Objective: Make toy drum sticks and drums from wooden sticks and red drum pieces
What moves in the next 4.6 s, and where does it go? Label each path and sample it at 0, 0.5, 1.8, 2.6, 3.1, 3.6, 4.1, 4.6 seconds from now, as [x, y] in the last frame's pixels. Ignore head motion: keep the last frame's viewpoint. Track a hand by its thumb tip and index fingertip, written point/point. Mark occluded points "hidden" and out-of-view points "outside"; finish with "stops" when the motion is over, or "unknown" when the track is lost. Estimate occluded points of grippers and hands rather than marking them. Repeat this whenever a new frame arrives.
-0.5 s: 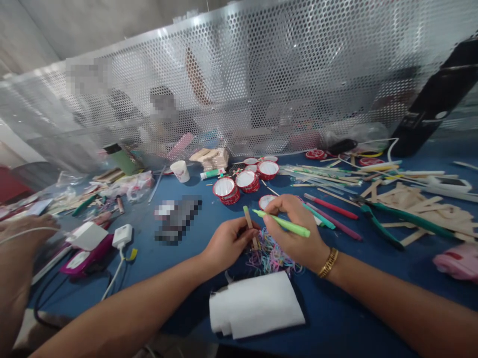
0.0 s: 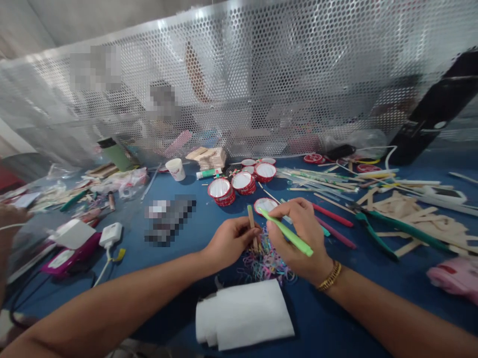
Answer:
light green marker: [288, 234] [285, 236] [281, 235] [283, 234] [281, 238] [279, 240] [282, 239] [282, 234]
right hand: [273, 222]/[272, 221] [269, 224]/[270, 227] [266, 224]/[267, 225] [268, 225]/[267, 225] [268, 226]/[267, 229] [266, 227]/[265, 231] [269, 226]/[268, 230] [269, 224]/[269, 228]

